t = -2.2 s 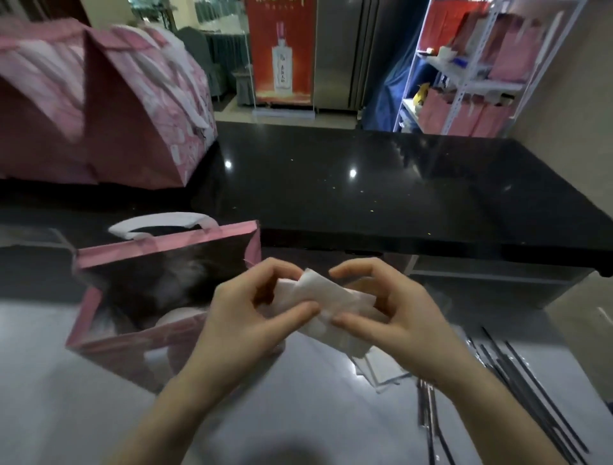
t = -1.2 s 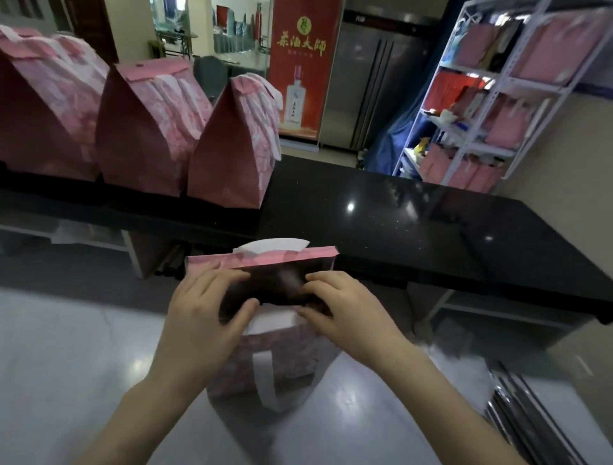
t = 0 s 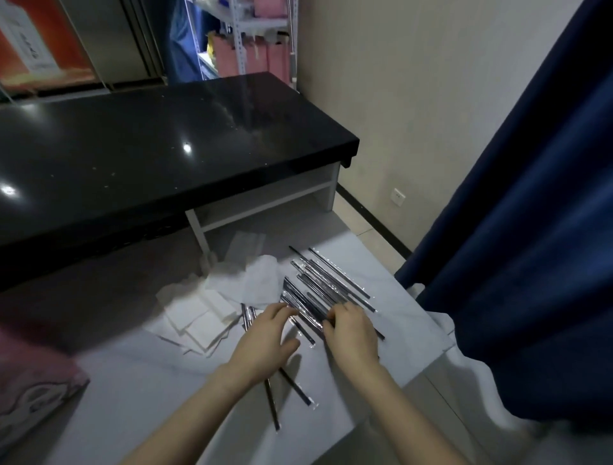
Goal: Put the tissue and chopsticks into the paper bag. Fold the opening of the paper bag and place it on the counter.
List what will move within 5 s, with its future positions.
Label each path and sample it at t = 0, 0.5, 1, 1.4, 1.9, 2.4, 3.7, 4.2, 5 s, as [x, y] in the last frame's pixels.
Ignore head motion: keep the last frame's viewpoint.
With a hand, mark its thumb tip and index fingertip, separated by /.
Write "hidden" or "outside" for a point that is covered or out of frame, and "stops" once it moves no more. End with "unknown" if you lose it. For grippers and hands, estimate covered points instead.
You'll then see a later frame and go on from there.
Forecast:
wrapped dark chopsticks: [308, 305] [318, 305] [230, 342] outside outside hidden hidden hidden hidden
pink patterned bag with white handles: [31, 383] [31, 383] [31, 383] [31, 383] [31, 383] [19, 364] [31, 351] [31, 358] [40, 360]
left hand: [297, 337]/[299, 308] [282, 308]/[271, 279] [204, 326]/[198, 313] outside outside outside outside outside outside
right hand: [328, 317]/[329, 314] [352, 331]/[349, 324] [290, 356]/[264, 345] outside outside outside outside outside outside

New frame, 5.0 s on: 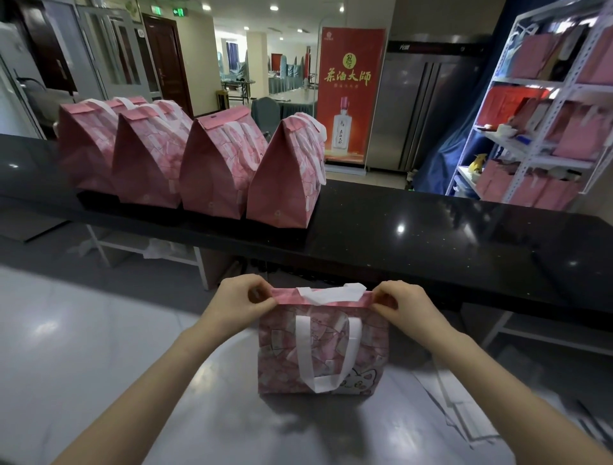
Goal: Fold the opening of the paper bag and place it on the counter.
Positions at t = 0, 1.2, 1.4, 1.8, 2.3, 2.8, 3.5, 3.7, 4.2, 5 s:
pink patterned bag with white handles: [323, 342] [322, 352] [323, 352] [322, 351] [305, 345] [254, 355] [262, 408] [257, 400] [205, 385] outside
left hand: [275, 300]/[274, 298] [312, 301]/[313, 298] [318, 303]/[318, 297] [321, 303]/[315, 295] [245, 309]/[245, 306] [194, 346]/[187, 361] [233, 460]/outside outside/[210, 448] outside/[124, 423] outside
right hand: [372, 307]/[371, 302] [347, 300]/[339, 300] [332, 306]/[325, 301] [337, 299]/[334, 299] [358, 300]/[351, 299] [285, 303]/[297, 276] outside/[275, 434] outside/[281, 428] outside/[196, 405] outside

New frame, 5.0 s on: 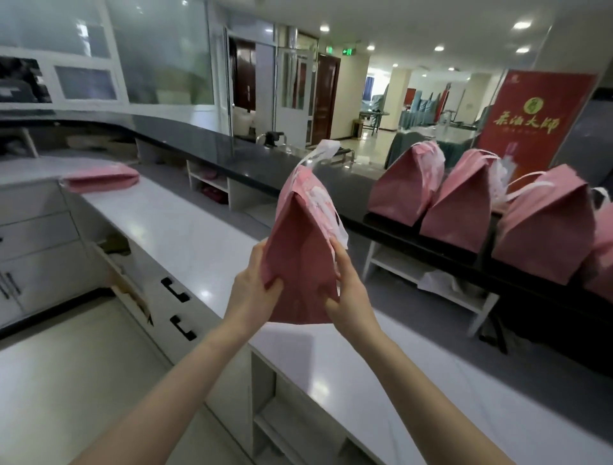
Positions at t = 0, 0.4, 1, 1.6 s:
pink patterned bag with white handles: [303, 249] [305, 180] [333, 172] [346, 163]
left hand: [275, 277]/[272, 239] [281, 201]/[285, 167] [311, 189]/[319, 164] [327, 178]/[335, 160]
right hand: [326, 294]/[331, 236] [319, 218]/[329, 171] [338, 202]/[348, 169] [352, 191]/[363, 164]

